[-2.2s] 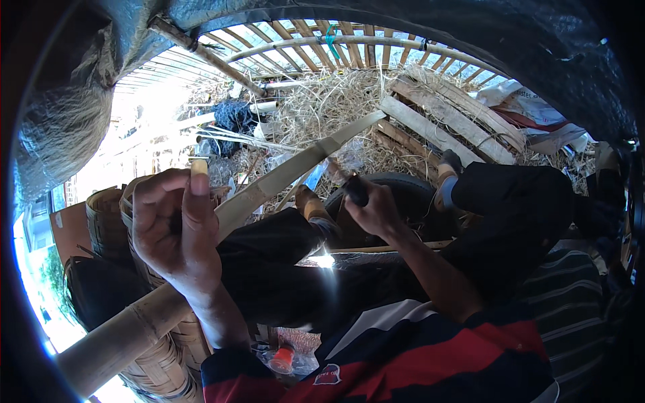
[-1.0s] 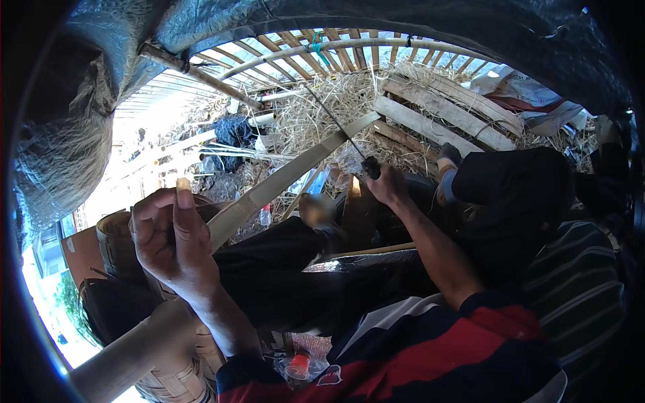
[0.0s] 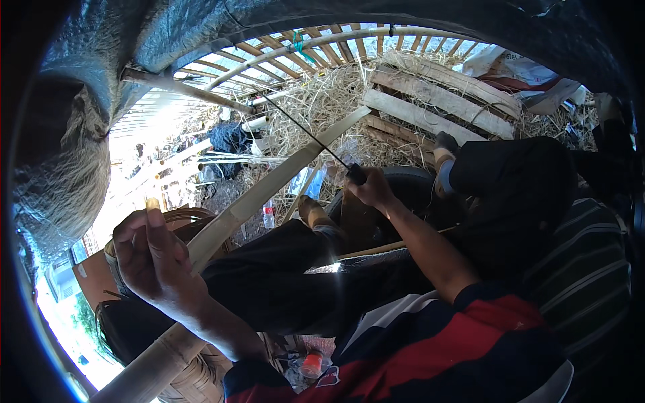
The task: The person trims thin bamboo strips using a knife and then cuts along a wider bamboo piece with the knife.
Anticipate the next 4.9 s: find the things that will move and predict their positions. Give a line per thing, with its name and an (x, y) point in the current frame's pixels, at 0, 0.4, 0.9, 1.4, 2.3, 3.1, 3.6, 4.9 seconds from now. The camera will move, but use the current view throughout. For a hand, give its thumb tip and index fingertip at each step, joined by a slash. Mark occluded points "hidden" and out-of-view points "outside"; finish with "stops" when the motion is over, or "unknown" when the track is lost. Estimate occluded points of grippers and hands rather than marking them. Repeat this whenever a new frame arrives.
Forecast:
long knife with black handle: (314, 139) (284, 138) (278, 140) (292, 140) (248, 172) (318, 131) (323, 129) (316, 129)
left hand: (148, 213)/(145, 212) (151, 210)/(147, 213) (157, 215)/(152, 217) (158, 220)/(153, 222) (157, 229)/(152, 231) (168, 227)/(162, 227) (154, 212)/(151, 216) (139, 198)/(135, 204)
right hand: (346, 183)/(349, 179) (327, 182)/(329, 173) (329, 183)/(330, 175) (328, 192)/(330, 181) (313, 207)/(318, 193) (348, 175)/(353, 170) (354, 171)/(360, 169) (348, 171)/(354, 168)

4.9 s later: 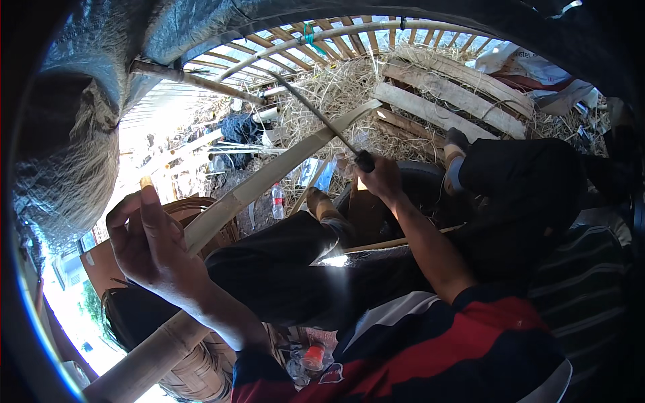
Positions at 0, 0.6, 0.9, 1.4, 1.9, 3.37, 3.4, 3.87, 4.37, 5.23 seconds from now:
long knife with black handle: (326, 123) (361, 121) (333, 123) (344, 121) (366, 118) (364, 119) (356, 116) (373, 120) (381, 121) (392, 128)
long flat bamboo strip: (274, 171) (276, 170) (269, 168) (264, 162) (270, 163) stops
left hand: (146, 192)/(142, 197) (152, 180)/(149, 185) (142, 179)/(137, 182) (135, 171)/(133, 176) (142, 177)/(140, 176) (138, 173)/(134, 176) (138, 172)/(134, 175) (139, 173)/(134, 176) (138, 175)/(134, 178) (138, 168)/(133, 172)
right hand: (357, 166)/(364, 163) (382, 163)/(387, 164) (362, 168)/(369, 165) (360, 164)/(365, 160) (378, 165)/(384, 167) (373, 163)/(380, 164) (371, 163)/(378, 163) (380, 161)/(387, 163) (389, 163)/(395, 165) (398, 160)/(408, 162)

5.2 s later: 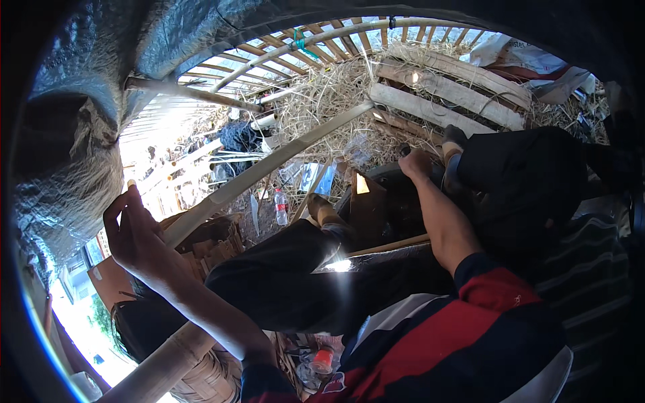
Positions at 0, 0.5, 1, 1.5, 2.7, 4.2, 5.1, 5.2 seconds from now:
long knife with black handle: (389, 126) (390, 125) (390, 120) (394, 124) (242, 175) (329, 134) (242, 213) (244, 198)
long flat bamboo strip: (260, 169) (256, 164) (255, 159) (257, 158) (247, 189) (236, 212) (229, 220) (230, 218)
left hand: (132, 189)/(128, 192) (130, 180)/(129, 184) (132, 177)/(131, 178) (137, 177)/(138, 180) (142, 202)/(141, 204) (156, 216)/(153, 216) (164, 223)/(153, 226) (162, 221)/(153, 225)
right hand: (396, 158)/(407, 160) (406, 162)/(413, 163) (406, 159)/(417, 157) (410, 164)/(420, 161) (307, 210)/(306, 195) (372, 173)/(382, 170) (307, 239)/(308, 225) (313, 228)/(313, 215)

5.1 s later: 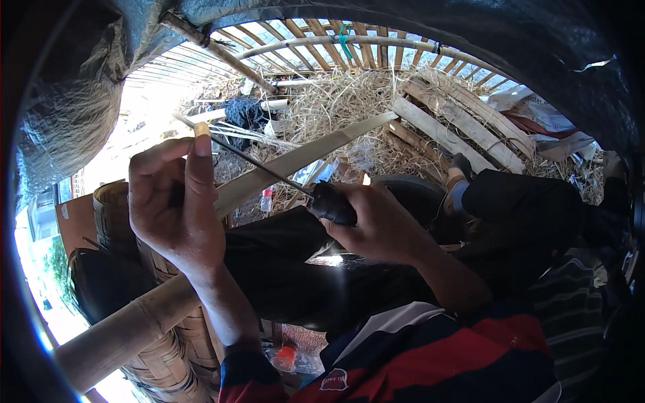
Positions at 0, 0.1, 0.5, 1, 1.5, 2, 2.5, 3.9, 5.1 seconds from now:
long knife with black handle: (270, 172) (276, 157) (253, 157) (243, 169) (245, 165) (260, 190) (290, 191) (334, 151) (274, 213)
long flat bamboo strip: (292, 161) (297, 159) (276, 163) (270, 174) (270, 188) (263, 229) (276, 234) (327, 206) (308, 212)
left hand: (203, 141)/(187, 140) (203, 137)/(189, 137) (129, 158)/(101, 141) (118, 193)/(88, 154) (146, 257)/(120, 187) (176, 366)/(90, 258) (296, 400)/outside (302, 378)/(71, 338) (312, 372)/(104, 396)
right hand: (336, 216)/(338, 203) (342, 207)/(344, 194) (321, 232)/(326, 216) (324, 243)/(323, 219) (336, 241)/(335, 215) (346, 258)/(345, 235) (348, 254)/(351, 230) (380, 224)/(385, 200) (381, 266)/(371, 236)

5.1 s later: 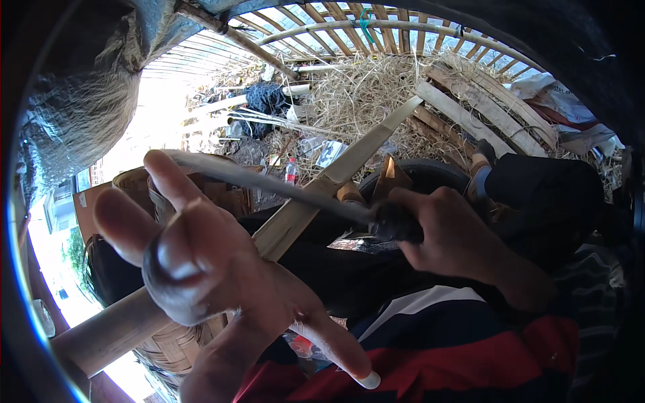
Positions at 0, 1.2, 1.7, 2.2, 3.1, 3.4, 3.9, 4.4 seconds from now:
long knife with black handle: (294, 192) (284, 200) (309, 156) (306, 157) (307, 168) (322, 166) (355, 133) (362, 119)
long flat bamboo strip: (331, 178) (343, 164) (327, 176) (335, 170) (326, 198) (306, 220) (309, 200) (327, 167)
left hand: (330, 354)/(99, 369) (346, 341)/(73, 329) (340, 338)/(99, 334) (359, 357)/(83, 321) (337, 348)/(116, 347) (360, 355)/(139, 373) (349, 353)/(112, 331) (331, 379)/(89, 330)
right hand: (403, 246)/(393, 216) (392, 255)/(392, 236) (388, 232)/(389, 207) (390, 215)/(388, 200) (395, 219)/(392, 204) (395, 222)/(391, 204) (411, 194)/(409, 180) (404, 182)/(405, 172)

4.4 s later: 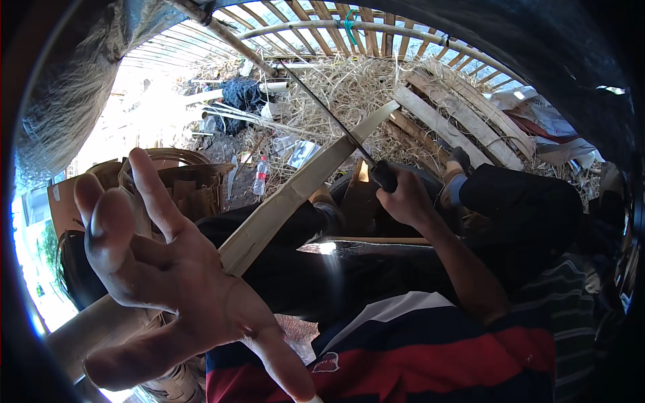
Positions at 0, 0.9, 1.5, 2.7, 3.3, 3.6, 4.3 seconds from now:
long knife with black handle: (339, 124) (254, 181) (272, 133) (218, 205) (257, 156) (299, 142) (355, 129)
long flat bamboo strip: (300, 187) (293, 194) (332, 157) (316, 194) (328, 181) (327, 183) (322, 186)
left hand: (308, 395)/(77, 361) (297, 348)/(84, 308) (182, 253)/(210, 146) (135, 244)/(203, 216) (142, 218)/(199, 201) (142, 217)/(194, 205) (143, 225)/(194, 210)
right hand: (377, 190)/(379, 179) (335, 217)/(339, 208) (327, 215)/(328, 198) (325, 231)/(330, 220) (334, 215)/(333, 197) (348, 204)/(351, 195) (370, 186)/(375, 173)

